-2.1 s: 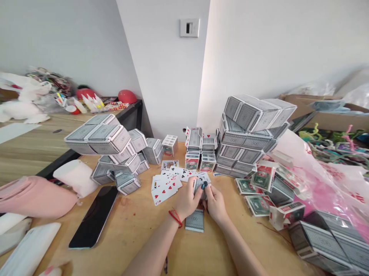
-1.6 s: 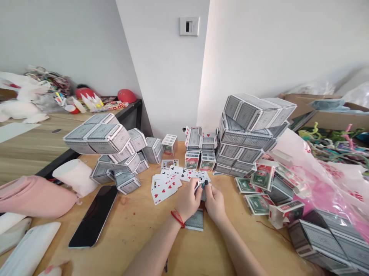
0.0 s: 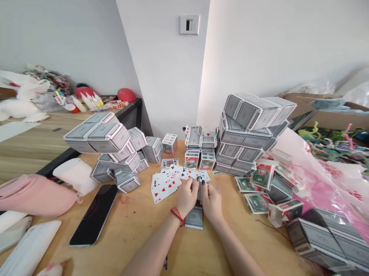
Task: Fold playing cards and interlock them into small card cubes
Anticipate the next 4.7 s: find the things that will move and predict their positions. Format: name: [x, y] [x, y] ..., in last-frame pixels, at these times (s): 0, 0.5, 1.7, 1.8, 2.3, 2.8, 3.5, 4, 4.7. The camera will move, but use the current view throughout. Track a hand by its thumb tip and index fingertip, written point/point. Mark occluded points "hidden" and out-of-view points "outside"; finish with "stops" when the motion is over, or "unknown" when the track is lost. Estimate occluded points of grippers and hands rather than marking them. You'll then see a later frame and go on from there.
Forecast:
folded grey-backed playing cards: [200, 191] [200, 190] [201, 190] [201, 190] [206, 184] [206, 184] [205, 184] [201, 188] [197, 187]
left hand: [197, 181]/[195, 190] [196, 180]/[196, 191] [200, 183]/[195, 196] [200, 183]/[194, 196] [205, 187]/[198, 197] [205, 187]/[198, 198] [204, 184]/[201, 197] [200, 182]/[198, 192] [194, 178]/[192, 187]
right hand: [204, 184]/[204, 195] [205, 183]/[202, 194] [207, 182]/[205, 194] [206, 182]/[205, 195] [216, 178]/[212, 192] [214, 178]/[212, 191] [212, 179]/[209, 190] [207, 181]/[207, 194] [198, 185]/[200, 192]

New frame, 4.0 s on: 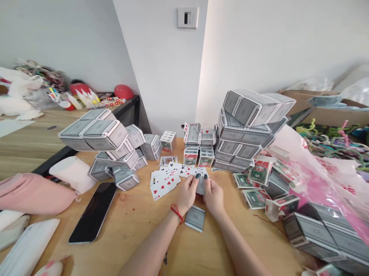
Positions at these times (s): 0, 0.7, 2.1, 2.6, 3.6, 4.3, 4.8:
folded grey-backed playing cards: [200, 185] [195, 184] [199, 180] [199, 180] [200, 176] stops
pair of red heart playing cards: [163, 186] [163, 186] [163, 186] [163, 186] hidden [170, 188] [177, 189]
left hand: [199, 179]/[197, 188] [192, 175]/[191, 184] [196, 178]/[194, 190] [196, 177]/[195, 189] [166, 170]/[165, 171] [165, 167]/[167, 173] [171, 170]/[173, 175]
right hand: [206, 178]/[206, 191] [197, 182]/[199, 189] [205, 177]/[205, 190] [204, 177]/[203, 189] [205, 177]/[203, 175] [192, 186]/[190, 185] [182, 193]/[180, 198]

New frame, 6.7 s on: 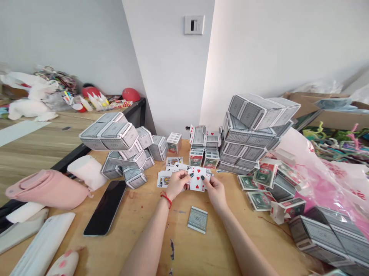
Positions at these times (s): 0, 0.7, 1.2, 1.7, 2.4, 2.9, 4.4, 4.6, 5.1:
left hand: [192, 177]/[188, 182] [193, 177]/[185, 186] [194, 178]/[186, 187] [194, 178]/[186, 187] [192, 178]/[192, 185] [198, 182]/[198, 185] [194, 176]/[193, 184] stops

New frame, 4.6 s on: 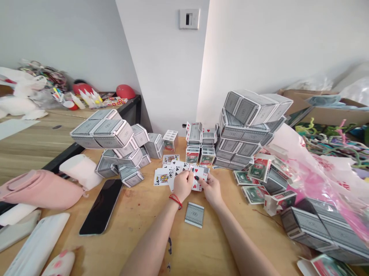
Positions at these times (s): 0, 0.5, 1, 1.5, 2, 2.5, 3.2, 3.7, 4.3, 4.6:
pair of red heart playing cards: [197, 179] [197, 179] [193, 175] [197, 175] [202, 175] [202, 176] [205, 177] [196, 174] stops
left hand: [192, 172]/[189, 182] [192, 172]/[189, 183] [189, 170]/[186, 181] [194, 175]/[194, 180] [202, 180]/[205, 177] [199, 179]/[202, 178] [203, 183]/[207, 178] [192, 174]/[193, 180] stops
right hand: [198, 178]/[198, 176] [197, 179]/[197, 177] [201, 176]/[198, 173] [202, 175]/[200, 174] [204, 178]/[204, 174] [206, 176]/[205, 172] [210, 177]/[207, 174] [202, 178]/[199, 176] [202, 179]/[199, 178] [202, 179]/[199, 180]

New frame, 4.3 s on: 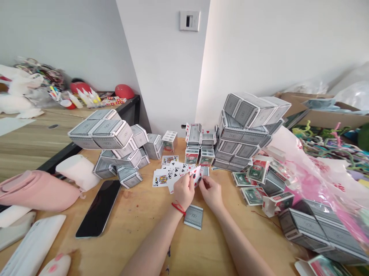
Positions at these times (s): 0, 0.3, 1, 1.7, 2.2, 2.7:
right hand: [201, 181]/[198, 179] [201, 180]/[198, 181] [205, 176]/[197, 180] [197, 181]/[194, 180] [193, 178]/[193, 179] [190, 183]/[191, 188]

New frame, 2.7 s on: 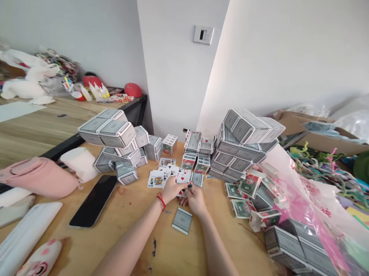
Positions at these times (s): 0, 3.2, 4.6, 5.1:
pair of red heart playing cards: [183, 181] [185, 187] [188, 187] [188, 188]
left hand: [190, 186]/[188, 186] [195, 178]/[193, 175] [184, 184]/[185, 178] [184, 185]/[184, 180]
right hand: [183, 189]/[183, 193] [189, 188]/[188, 195] [195, 185]/[197, 182] [194, 186]/[196, 182]

